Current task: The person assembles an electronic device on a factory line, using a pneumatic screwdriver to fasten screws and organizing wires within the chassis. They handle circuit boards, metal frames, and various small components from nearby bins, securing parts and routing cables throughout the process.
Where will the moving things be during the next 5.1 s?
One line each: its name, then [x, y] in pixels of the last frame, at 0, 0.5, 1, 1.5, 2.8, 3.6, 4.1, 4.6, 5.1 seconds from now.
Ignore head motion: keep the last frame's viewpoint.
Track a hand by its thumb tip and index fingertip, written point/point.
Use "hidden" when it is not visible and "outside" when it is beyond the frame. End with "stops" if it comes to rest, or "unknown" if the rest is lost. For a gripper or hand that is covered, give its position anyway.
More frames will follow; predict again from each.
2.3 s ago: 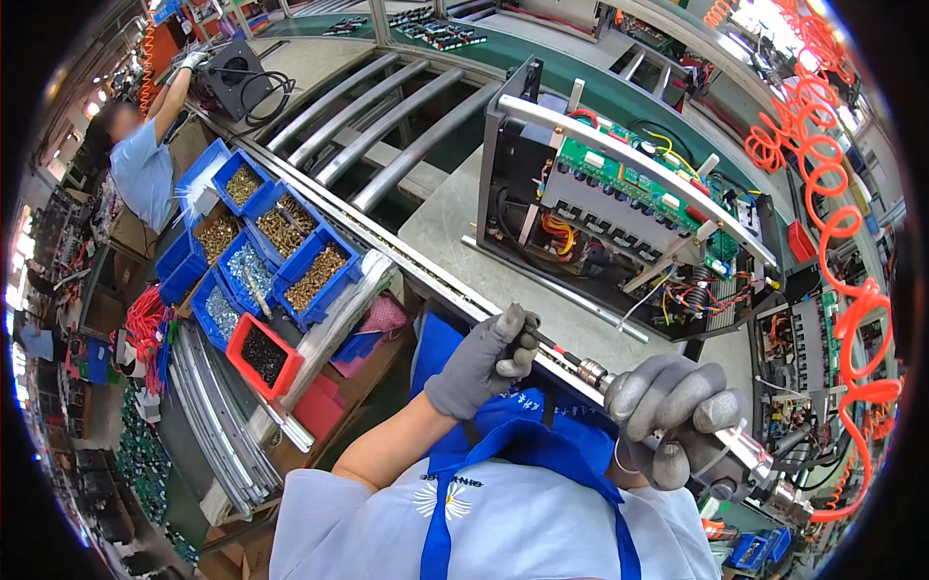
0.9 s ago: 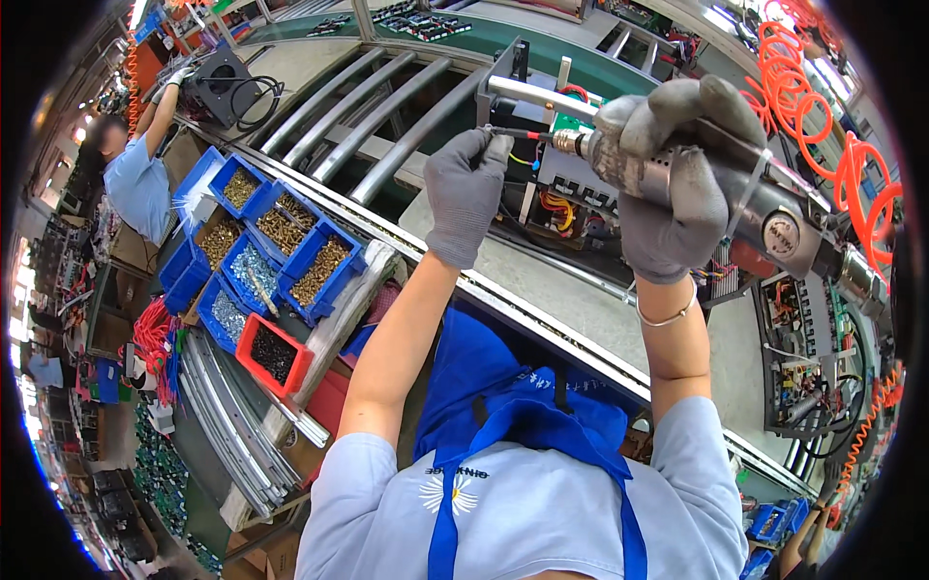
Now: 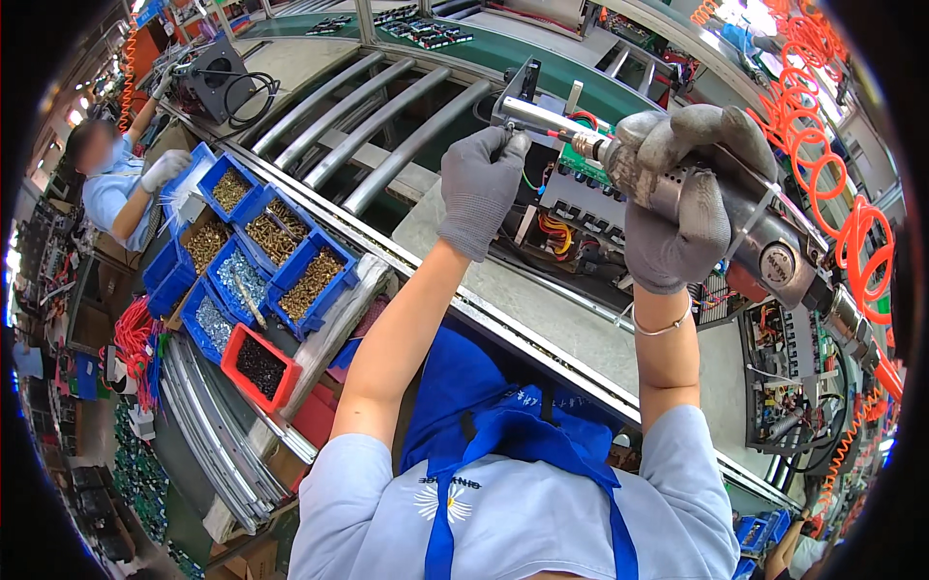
pneumatic screwdriver: [714, 210] [707, 212] [715, 300] [719, 356] [727, 201] [611, 1] outside outside [535, 17]
left hand: [522, 136]/[516, 150] [520, 141]/[516, 152] [471, 202]/[473, 189] [483, 252]/[508, 255] [528, 131]/[517, 146] [558, 146]/[524, 147] [552, 146]/[515, 147] [558, 145]/[520, 145] [564, 143]/[529, 141]
right hand: [660, 189]/[704, 110] [652, 200]/[700, 120] [731, 315]/[768, 228] [716, 383]/[754, 300] [688, 131]/[709, 95] outside outside outside outside

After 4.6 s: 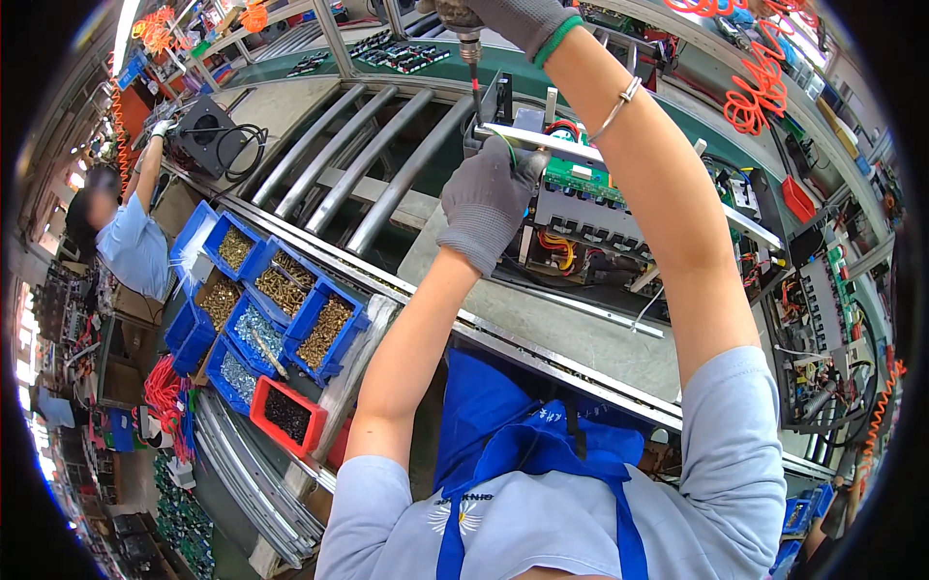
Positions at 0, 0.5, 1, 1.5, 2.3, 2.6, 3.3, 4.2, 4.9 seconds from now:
pneumatic screwdriver: [462, 12] [484, 34] [794, 360] [741, 448] [738, 428] [755, 432] [829, 424] [890, 298] [864, 236]
left hand: [540, 161]/[501, 168] [545, 158]/[510, 162] [502, 352]/[510, 333] [583, 384]/[593, 398] [592, 368]/[595, 382] [602, 364]/[609, 379] [764, 330]/[750, 301] [784, 271]/[759, 211] [777, 270]/[751, 220]
right hand: outside outside [801, 393]/[798, 315] [727, 455]/[746, 400] [716, 434]/[730, 385] [732, 441]/[756, 390] [828, 500]/[842, 479] unknown

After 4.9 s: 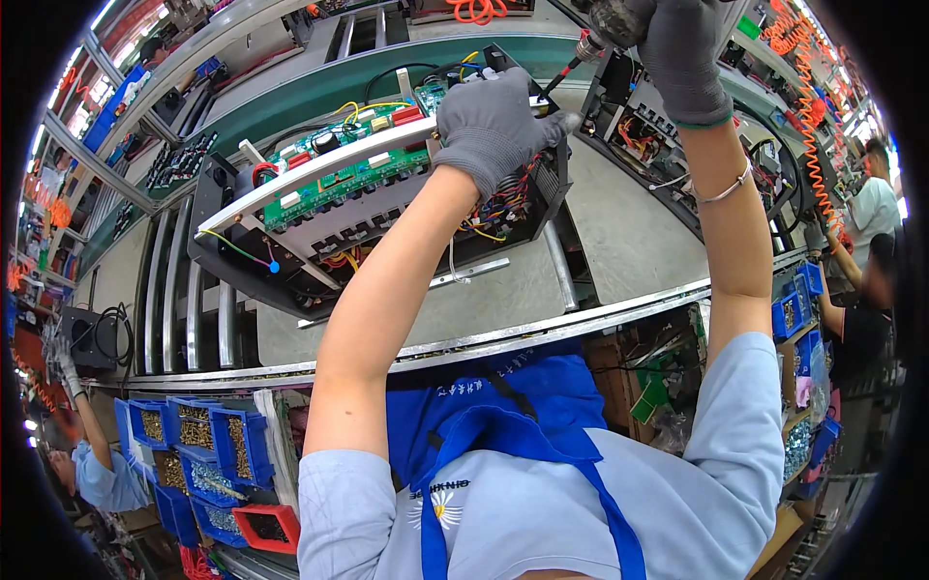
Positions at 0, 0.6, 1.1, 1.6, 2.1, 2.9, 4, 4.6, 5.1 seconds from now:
pneumatic screwdriver: [639, 14] outside outside outside [687, 26] outside outside outside [586, 344]
left hand: [572, 127]/[513, 100] [571, 126]/[522, 96] [570, 128]/[523, 99] [569, 102]/[525, 78] [553, 96]/[552, 83] [570, 129]/[524, 97] [567, 142]/[520, 110] [572, 132]/[532, 73] [556, 352]/[553, 310]
right hand: outside outside outside outside outside outside outside outside [545, 337]/[542, 291]

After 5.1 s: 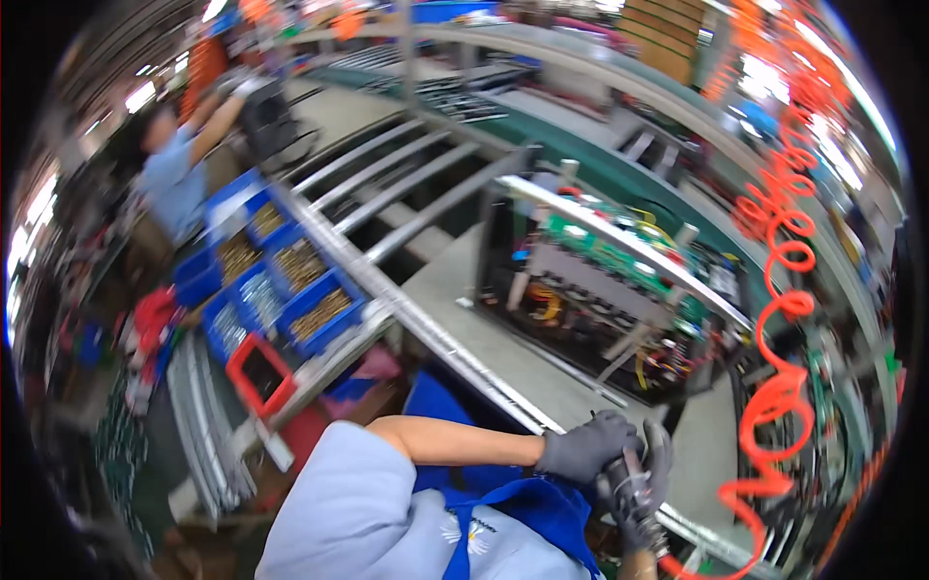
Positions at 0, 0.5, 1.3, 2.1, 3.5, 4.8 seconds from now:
pneumatic screwdriver: [630, 493] [591, 469] [583, 491] [636, 514] [642, 478] [675, 427]
left hand: [607, 482]/[634, 453] [608, 424]/[634, 399] [482, 127]/[487, 120] [470, 273]/[468, 263] [257, 303]/[252, 284] [293, 238]/[313, 232]
right hand: [612, 466]/[637, 436] [596, 462]/[575, 458] [592, 497]/[566, 465] [661, 513]/[638, 493] [667, 472]/[641, 457] [689, 423]/[674, 383]

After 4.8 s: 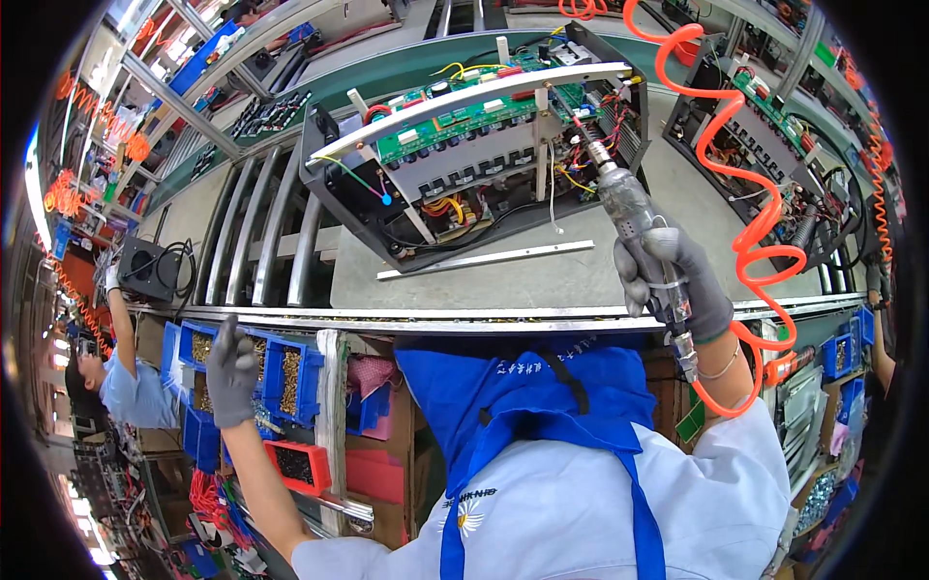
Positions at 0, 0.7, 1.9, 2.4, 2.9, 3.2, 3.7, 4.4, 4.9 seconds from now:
pneumatic screwdriver: [646, 246] [648, 226] [638, 229] [636, 231] [636, 229] [642, 224] [644, 242] [482, 270] [458, 283]
left hand: [220, 336]/[231, 317] [537, 82]/[543, 76] [529, 87]/[539, 82] [528, 84]/[539, 80] [529, 81]/[538, 77] [525, 80]/[535, 78] [437, 32]/[454, 24] [335, 82]/[358, 68] [365, 132]/[379, 119]
right hand: [656, 236]/[616, 202] [664, 220]/[618, 197] [647, 203]/[605, 208] [636, 202]/[605, 203] [630, 192]/[604, 200] [639, 181]/[607, 194] [656, 208]/[602, 213] [460, 261]/[450, 238] [427, 293]/[439, 231]

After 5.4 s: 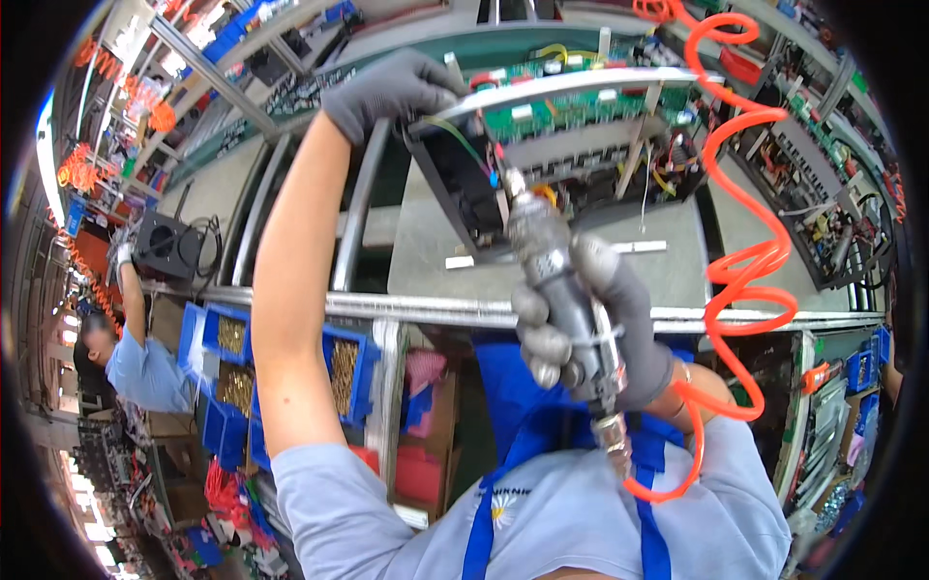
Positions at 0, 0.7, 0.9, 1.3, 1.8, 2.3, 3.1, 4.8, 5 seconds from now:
pneumatic screwdriver: [563, 290] [560, 302] [557, 302] [557, 303] [560, 287] [586, 277] [590, 277] [587, 291] [587, 289]
left hand: [448, 110]/[459, 95] [434, 112]/[453, 103] [432, 108]/[451, 107] [432, 109]/[459, 98] [445, 102]/[466, 92] [288, 334]/[267, 321] [315, 324]/[313, 330] [453, 73]/[454, 69] [468, 81]/[463, 78]
right hand: [582, 235]/[529, 270] [572, 237]/[524, 270] [571, 235]/[524, 266] [568, 237]/[523, 268] [593, 214]/[519, 236] [609, 198]/[506, 218] [614, 199]/[508, 221] [600, 214]/[542, 236] [604, 215]/[544, 237]

